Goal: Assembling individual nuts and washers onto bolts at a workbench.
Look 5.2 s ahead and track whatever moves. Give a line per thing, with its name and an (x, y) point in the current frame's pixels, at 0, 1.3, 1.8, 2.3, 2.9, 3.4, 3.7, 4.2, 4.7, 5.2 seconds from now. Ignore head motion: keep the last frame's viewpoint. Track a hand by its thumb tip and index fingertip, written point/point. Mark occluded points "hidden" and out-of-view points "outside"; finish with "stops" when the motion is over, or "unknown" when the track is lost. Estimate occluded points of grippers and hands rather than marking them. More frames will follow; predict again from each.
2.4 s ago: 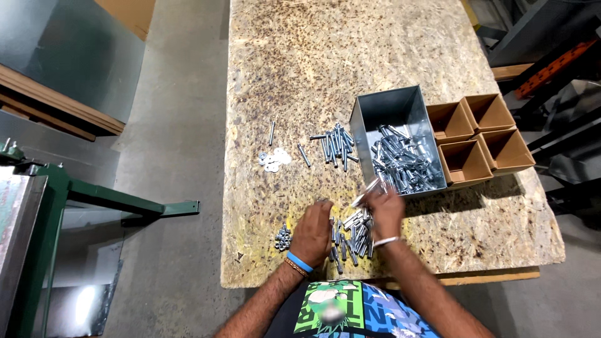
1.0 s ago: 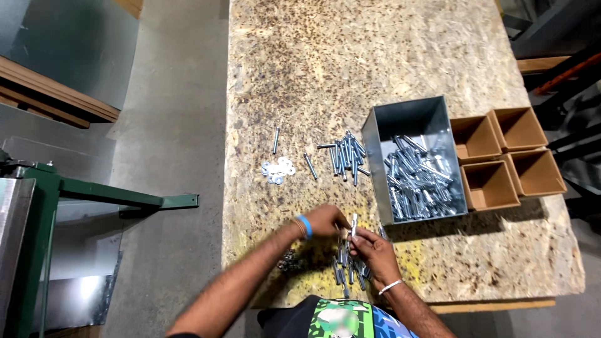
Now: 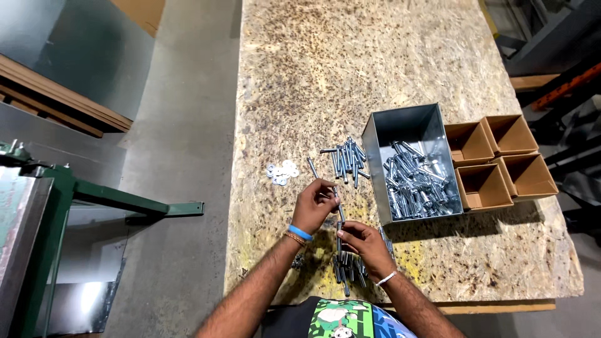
silver threaded bolt: (338, 204) (355, 249) (347, 243) (344, 254) (346, 260) (345, 258) (346, 254) (344, 248) (344, 244) (344, 239)
metal anchor sleeve: (339, 235) (355, 250) (347, 246) (346, 257) (348, 262) hidden hidden hidden hidden hidden
flat silver washer: hidden hidden (347, 243) (344, 251) (346, 257) (345, 256) (346, 252) hidden hidden hidden
small hex nut: hidden hidden hidden hidden hidden (345, 268) (347, 265) (344, 253) (345, 248) (345, 242)
left hand: (337, 199)/(335, 189) (286, 174)/(284, 171) (349, 242)/(346, 236) (289, 252)/(288, 246) (297, 267)/(296, 262) (343, 271)/(342, 264) (348, 269)/(343, 263) (347, 255)/(335, 255) (352, 245)/(337, 248) (351, 245)/(336, 250)
right hand: (339, 234)/(339, 226) (359, 244)/(356, 234) (351, 232)/(348, 230) (348, 248)/(344, 245) (352, 253)/(349, 251) (350, 250)/(348, 248) (351, 246)/(348, 244) (348, 239)/(346, 238) (347, 236)/(349, 233) (347, 234)/(353, 232)

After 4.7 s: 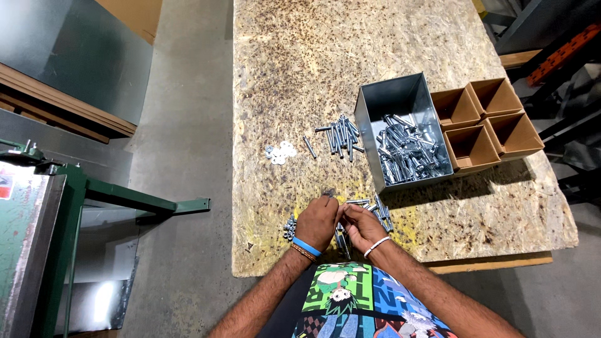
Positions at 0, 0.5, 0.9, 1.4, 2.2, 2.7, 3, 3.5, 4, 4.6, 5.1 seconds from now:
silver threaded bolt: (341, 213) (341, 208) (340, 208) (340, 209) (341, 209) (345, 210) (373, 183) (424, 133) hidden hidden hidden
silver threaded bolt: (309, 146) (309, 146) (309, 146) (309, 146) (309, 146) (309, 146) (309, 146) (309, 146) (309, 146) (309, 146) (320, 164)
left hand: (345, 207)/(332, 212) (344, 208)/(332, 214) (340, 212)/(331, 215) (343, 218)/(340, 213) (340, 211)/(333, 211) (344, 207)/(335, 216) (345, 212)/(344, 210) (339, 223)/(332, 222) (362, 216)/(356, 204) (333, 162)/(326, 159) (322, 151)/(314, 141)
right hand: (343, 206)/(346, 204) (344, 204)/(349, 203) (347, 200)/(352, 200) (346, 202)/(347, 202) (347, 204)/(350, 203) (351, 201)/(360, 202) (354, 198)/(363, 202) (421, 138)/(428, 122) (372, 199)/(377, 198) (357, 194)/(354, 193) (345, 208)/(346, 195)

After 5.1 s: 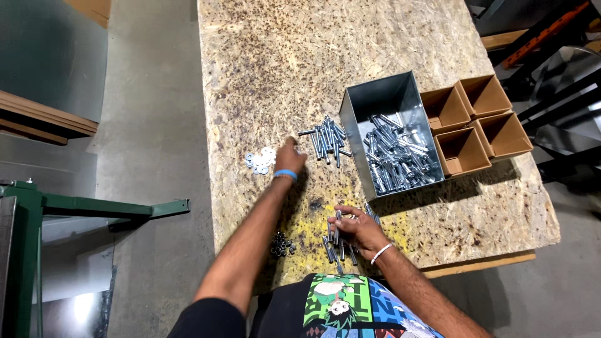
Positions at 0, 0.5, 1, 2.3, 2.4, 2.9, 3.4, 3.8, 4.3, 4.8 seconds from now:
silver threaded bolt: (308, 176) (323, 199) (336, 219) (330, 226) (330, 226) (335, 226) (332, 223) stops
left hand: (308, 157)/(299, 146) (322, 192)/(318, 181) (319, 200)/(322, 200) (330, 230)/(327, 226) (329, 232)/(326, 229) (298, 248)/(290, 239) (312, 237)/(305, 234) (333, 239)/(333, 233) (336, 238)/(331, 236) (335, 237)/(325, 236)
right hand: (337, 224)/(337, 207) (327, 229)/(328, 208) (335, 221)/(337, 203) (335, 219)/(333, 220) stops

